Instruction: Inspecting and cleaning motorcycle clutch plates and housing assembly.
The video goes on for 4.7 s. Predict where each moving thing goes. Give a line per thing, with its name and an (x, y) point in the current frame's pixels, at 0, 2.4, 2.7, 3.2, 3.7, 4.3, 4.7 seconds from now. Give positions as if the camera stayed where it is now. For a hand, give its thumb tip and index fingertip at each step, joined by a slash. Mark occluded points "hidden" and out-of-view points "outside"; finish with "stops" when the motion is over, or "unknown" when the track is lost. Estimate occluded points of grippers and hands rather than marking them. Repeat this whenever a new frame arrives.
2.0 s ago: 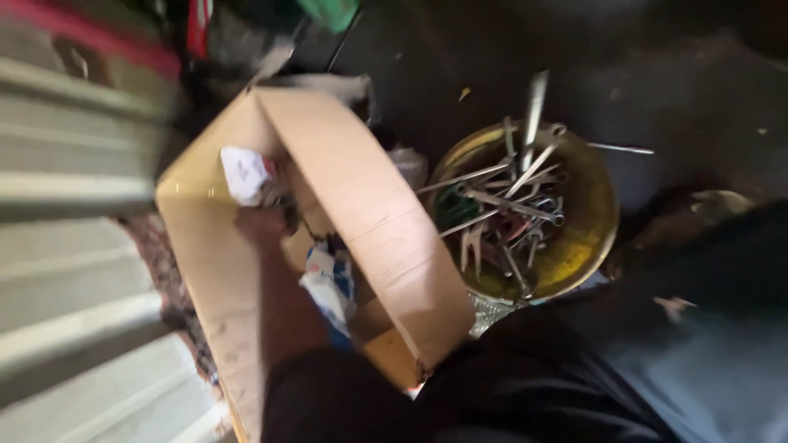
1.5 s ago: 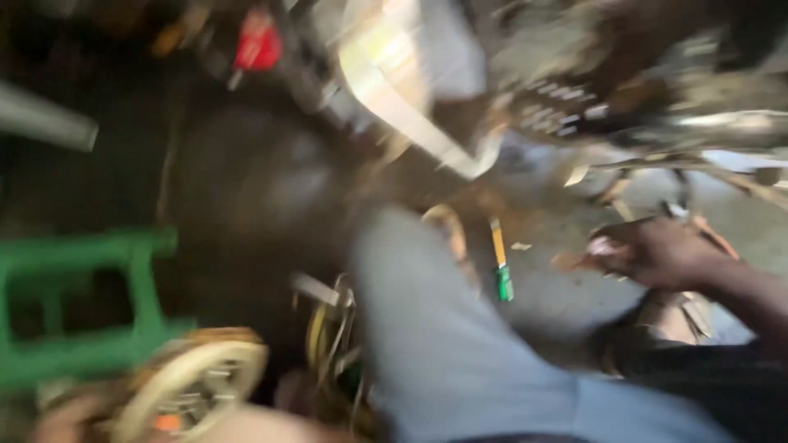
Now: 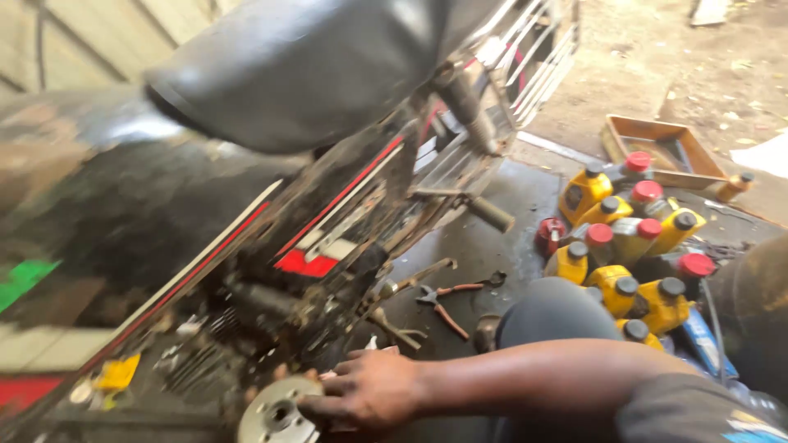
toothed metal clutch hub with plate stack: (281, 415) (295, 403) (306, 432) (289, 414) (287, 419) (302, 412) (343, 398)
white cloth with red stripes: hidden (430, 239) (427, 290) (423, 318) (449, 382) (428, 407) (353, 437)
round clutch pressure plate with posts: (281, 416) (298, 400) (309, 432) (293, 414) (292, 420) (308, 410) (349, 391)
right hand: (343, 429)/(313, 392) (476, 226)/(462, 237) (450, 208)/(427, 236) (438, 276)/(407, 289) (434, 376)/(423, 369) (438, 430)/(412, 396) (376, 432)/(336, 424)

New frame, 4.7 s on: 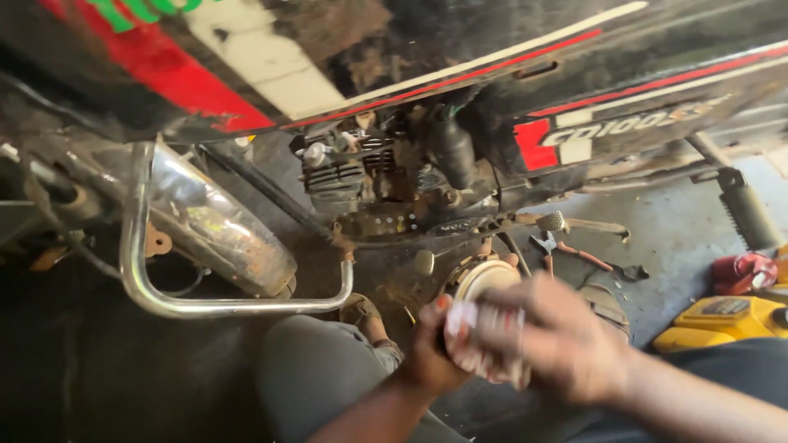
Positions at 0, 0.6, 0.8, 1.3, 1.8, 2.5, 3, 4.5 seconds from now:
toothed metal clutch hub with plate stack: (480, 295) (473, 300) (436, 293) (445, 289) (441, 291) (433, 255) (473, 294) (477, 298)
white cloth with red stripes: (486, 338) (527, 229) (604, 231) (599, 260) (608, 256) (412, 422) (430, 425) (430, 425)
round clutch pressure plate with posts: (490, 293) (479, 299) (441, 297) (453, 291) (445, 293) (437, 256) (482, 293) (496, 300)
left hand: (428, 293)/(481, 247) (416, 278)/(476, 268) (368, 279)/(442, 229) (376, 275)/(442, 225) (372, 270)/(443, 220) (360, 240)/(428, 189) (421, 273)/(475, 237) (458, 298)/(470, 236)
right hand: (502, 345)/(475, 318) (532, 249)/(523, 217) (644, 218)/(640, 185) (654, 201)/(617, 191) (621, 220)/(620, 206) (479, 425)/(468, 402) (539, 362)/(542, 336) (486, 359)/(499, 242)

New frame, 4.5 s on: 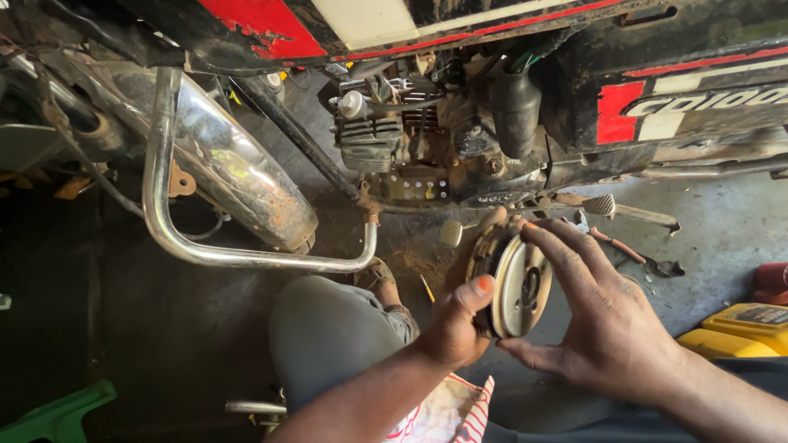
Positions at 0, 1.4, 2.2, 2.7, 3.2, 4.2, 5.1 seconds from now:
toothed metal clutch hub with plate stack: (505, 281) (486, 271) (466, 260) (468, 263) (482, 267) (489, 269) (498, 278)
round clutch pressure plate with posts: (526, 284) (586, 250) (605, 208) (567, 245) (555, 240) (558, 239) (557, 218)
tabbed clutch friction ring: hidden (483, 271) (464, 260) (465, 263) (480, 267) (486, 269) (498, 278)
left hand: (487, 279)/(501, 214) (430, 264)/(485, 197) (415, 253)/(461, 184) (416, 257)/(462, 188) (430, 260)/(477, 190) (437, 262)/(484, 195) (446, 252)/(502, 214)
right hand: (509, 345)/(536, 223) (662, 211)/(584, 217) (668, 186)/(616, 178) (593, 232)/(577, 233) (584, 233)/(572, 226) (586, 224)/(570, 229) (516, 350)/(549, 223)

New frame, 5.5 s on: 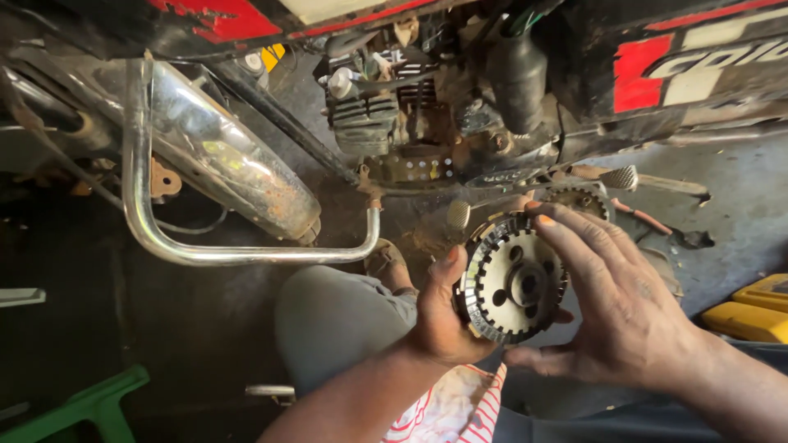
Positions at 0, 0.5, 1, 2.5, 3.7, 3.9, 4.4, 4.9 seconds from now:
toothed metal clutch hub with plate stack: (515, 279) (518, 272) (505, 263) (494, 264) (527, 287) (526, 287) (526, 288) (533, 286)
tabbed clutch friction ring: (515, 279) (517, 272) (502, 263) (491, 264) (528, 287) (527, 287) (528, 288) (536, 286)
left hand: (452, 246)/(525, 235) (450, 234)/(517, 219) (432, 231)/(505, 195) (414, 230)/(495, 186) (463, 252)/(539, 244) (464, 253)/(539, 243) (464, 252)/(535, 242) (471, 265)/(530, 213)
right hand: (518, 358)/(549, 215) (519, 372)/(522, 255) (509, 396)/(486, 327) (533, 391)/(515, 337) (524, 362)/(553, 234) (526, 362)/(551, 237) stops

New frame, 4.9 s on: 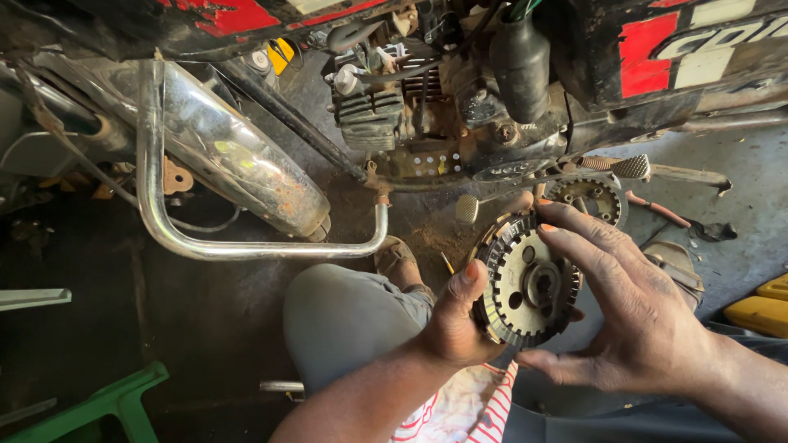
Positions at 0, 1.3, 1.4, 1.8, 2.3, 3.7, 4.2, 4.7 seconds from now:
toothed metal clutch hub with plate stack: (529, 282) (515, 287) (515, 288) (522, 295) (530, 319) (533, 289) stops
tabbed clutch friction ring: (532, 282) (621, 184) (619, 186) (614, 191) (598, 211) (492, 226) stops
steel clutch ring with inner teeth: hidden (512, 286) (512, 288) (519, 294) (528, 316) (532, 289) (534, 290) (539, 292)
left hand: (466, 262)/(527, 209) (433, 268)/(515, 196) (433, 270)/(517, 196) (435, 281)/(521, 200) (434, 292)/(544, 216) (471, 270)/(532, 208) (484, 284)/(528, 206) (486, 284)/(527, 206)
right hand: (529, 360)/(548, 227) (747, 154)/(669, 163) (736, 154)/(662, 162) (720, 147)/(654, 169) (670, 162)/(617, 186) (531, 369)/(563, 229) (527, 359)/(570, 231) (530, 368)/(570, 231)

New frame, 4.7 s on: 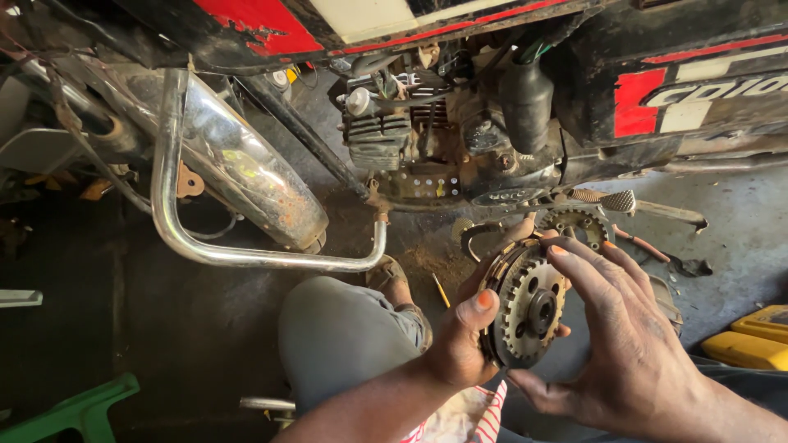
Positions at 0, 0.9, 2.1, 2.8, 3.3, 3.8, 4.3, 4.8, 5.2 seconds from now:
toothed metal clutch hub with plate stack: (529, 305) (512, 314) (479, 289) (489, 282) (497, 287) (514, 291) (504, 302) (503, 307) (494, 299)
tabbed clutch friction ring: (490, 242) (579, 269) (544, 236) (546, 234) (556, 241) (566, 248) (555, 251) (545, 253) (536, 256)
steel clutch ring with inner teeth: (532, 305) (668, 235) outside hidden hidden hidden hidden hidden hidden
tabbed clutch friction ring: hidden (510, 314) (476, 287) (486, 280) (494, 286) (511, 290) (499, 301) (505, 307) (576, 286)
left hand: (484, 294)/(523, 223) (434, 282)/(525, 225) (417, 267)/(496, 208) (432, 256)/(488, 214) (411, 299)/(491, 257) (441, 287)/(514, 268) (436, 265)/(515, 262) (437, 267)/(514, 256) (424, 267)/(500, 232)
right hand: (519, 379)/(564, 249) outside/(627, 195) outside outside unknown

